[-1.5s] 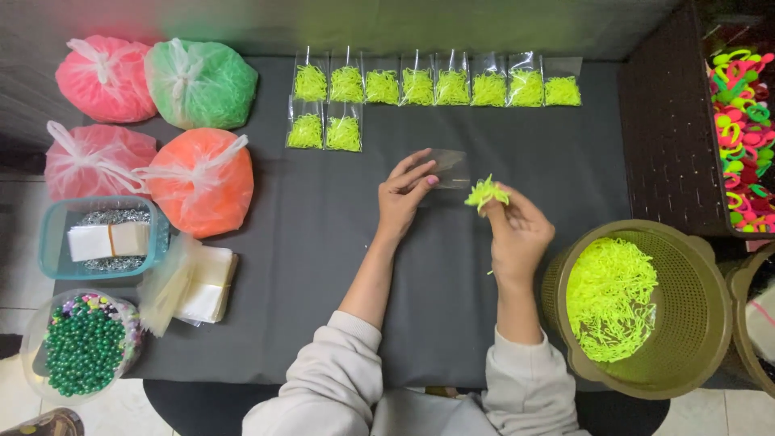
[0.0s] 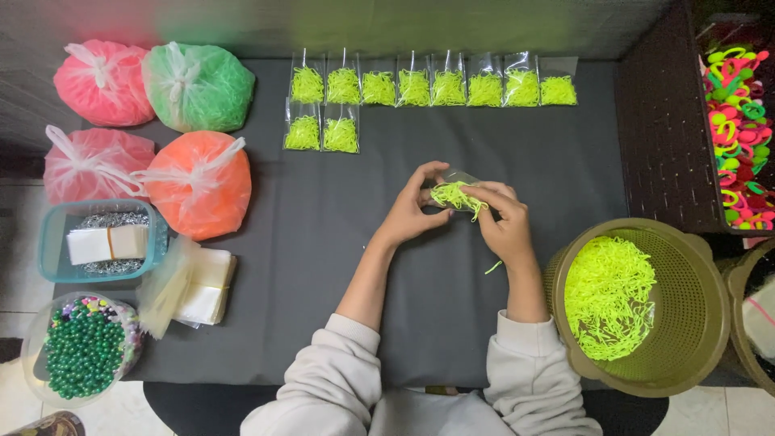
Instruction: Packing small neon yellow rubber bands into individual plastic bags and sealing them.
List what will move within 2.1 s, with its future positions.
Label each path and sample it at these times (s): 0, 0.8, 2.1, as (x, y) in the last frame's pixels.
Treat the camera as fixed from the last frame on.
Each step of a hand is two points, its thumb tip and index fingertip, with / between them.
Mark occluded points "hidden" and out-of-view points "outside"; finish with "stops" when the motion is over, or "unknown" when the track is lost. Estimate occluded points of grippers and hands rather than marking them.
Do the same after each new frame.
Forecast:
small clear plastic bag: (451, 188) (450, 190) (417, 161)
bunch of neon yellow rubber bands: (457, 196) (451, 196) (418, 167)
left hand: (452, 214)/(445, 166) (454, 214)/(438, 170) (436, 187)/(399, 150)
right hand: (479, 202)/(465, 192) (483, 195)/(478, 190) (452, 230)/(450, 215)

